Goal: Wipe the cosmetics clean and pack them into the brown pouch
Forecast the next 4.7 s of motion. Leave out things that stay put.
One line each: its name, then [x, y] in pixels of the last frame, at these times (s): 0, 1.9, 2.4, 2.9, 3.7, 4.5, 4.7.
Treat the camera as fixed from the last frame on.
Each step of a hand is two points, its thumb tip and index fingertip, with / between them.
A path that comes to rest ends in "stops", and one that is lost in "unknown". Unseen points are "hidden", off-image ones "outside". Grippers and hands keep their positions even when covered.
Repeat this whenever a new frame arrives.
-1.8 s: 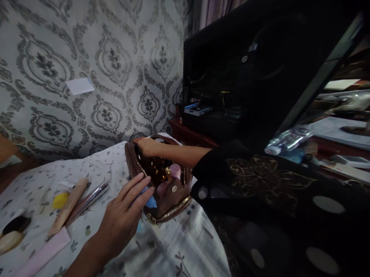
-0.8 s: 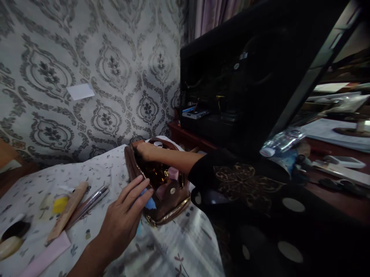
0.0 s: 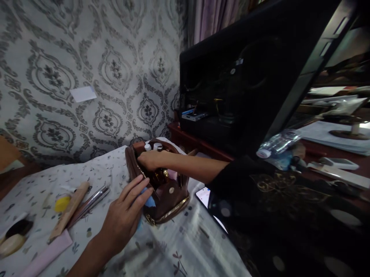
blue wiping cloth: [148, 203] outside [85, 231] [73, 230] [66, 223] [85, 261] [82, 265]
small jar with yellow lid: [62, 203] [62, 203] [62, 203] hidden hidden [109, 226] [108, 229]
shiny silver tube: [89, 204] [89, 204] [91, 201] [89, 231] [114, 198] [113, 204] [113, 204]
beige cosmetic tube: [70, 210] [70, 210] [70, 210] [68, 203] [90, 212] stops
right hand: [147, 168]/[144, 169] [104, 276]/outside [92, 229]/[100, 243] [91, 236]/[102, 244] [115, 217]/[111, 209] [101, 244]/[87, 224] [99, 249]/[89, 227]

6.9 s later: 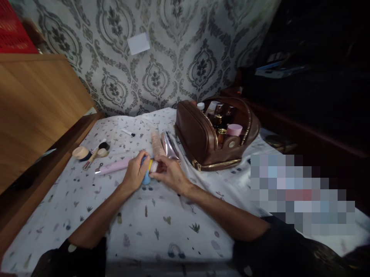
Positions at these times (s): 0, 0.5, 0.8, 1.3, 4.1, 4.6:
blue wiping cloth: [146, 174] [145, 173] [145, 172] [145, 171] [157, 141] hidden
small jar with yellow lid: [153, 165] [153, 162] [154, 158] [153, 158] [182, 136] [234, 91]
left hand: [149, 156]/[148, 162] [148, 155]/[152, 154] [152, 160]/[153, 153] [150, 158]/[151, 155] [166, 119]/[162, 128] [194, 137]/[216, 129]
right hand: [149, 175]/[151, 163] [152, 170]/[153, 157] [153, 167]/[155, 153] [153, 164]/[155, 153] [178, 141]/[176, 128] [228, 92]/[230, 82]

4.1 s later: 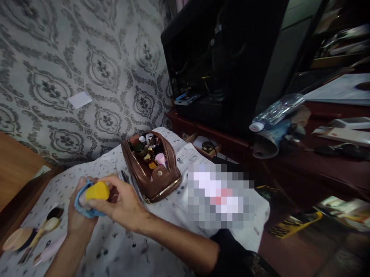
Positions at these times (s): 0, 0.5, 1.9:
blue wiping cloth: [84, 202] hidden [130, 197]
small jar with yellow lid: [96, 194] [137, 138] hidden
left hand: [87, 178]/[93, 184] [125, 180]/[140, 167] [127, 182]/[137, 169]
right hand: [83, 207]/[93, 186] [131, 142]/[133, 133] [142, 165]/[140, 165]

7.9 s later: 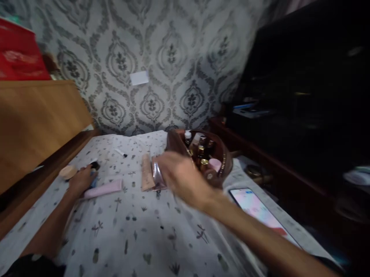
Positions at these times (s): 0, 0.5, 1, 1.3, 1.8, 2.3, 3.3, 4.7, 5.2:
blue wiping cloth: [92, 183] [115, 184] [150, 198] [149, 201] [145, 210] [148, 207] [149, 207] [96, 180] [103, 177]
small cream-colored jar: [108, 171] [123, 171] [157, 191] [156, 194] [153, 200] [155, 190] [158, 189] [157, 194] [149, 205]
left hand: [96, 171]/[93, 170] [123, 171]/[121, 168] [156, 190]/[153, 186] [155, 187]/[151, 191] [155, 188]/[147, 192] [156, 179]/[151, 181] [154, 180]/[149, 187] [101, 164]/[99, 164] unknown
right hand: [164, 167]/[153, 165] [149, 203]/[146, 188] [157, 205]/[153, 185] [153, 205]/[151, 185] [150, 213]/[150, 190] [153, 199]/[152, 184] [155, 200]/[156, 185] [157, 201]/[153, 190] [154, 209]/[150, 201]

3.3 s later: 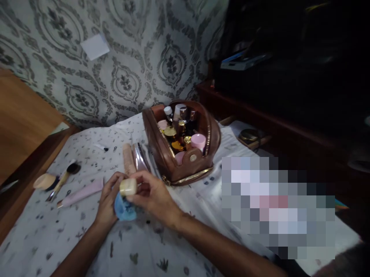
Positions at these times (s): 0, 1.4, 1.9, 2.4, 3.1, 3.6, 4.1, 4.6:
blue wiping cloth: [124, 209] [71, 187] [77, 183] [83, 178] [127, 213] [124, 224] [135, 223] [133, 223]
small cream-colored jar: [128, 187] [137, 189] [131, 201] [136, 192] [146, 207] [146, 207] hidden hidden
small black jar: [73, 168] [74, 168] [77, 165] [81, 161] [136, 179] [143, 186] [146, 187] [146, 185]
left hand: [124, 177]/[124, 184] [71, 169]/[72, 168] unknown
right hand: [125, 202]/[128, 183] [137, 197]/[131, 185] [138, 204]/[132, 196] [139, 199]/[132, 188] [129, 184]/[132, 173] [132, 179]/[132, 188] [137, 184]/[138, 193] [139, 179]/[140, 188]

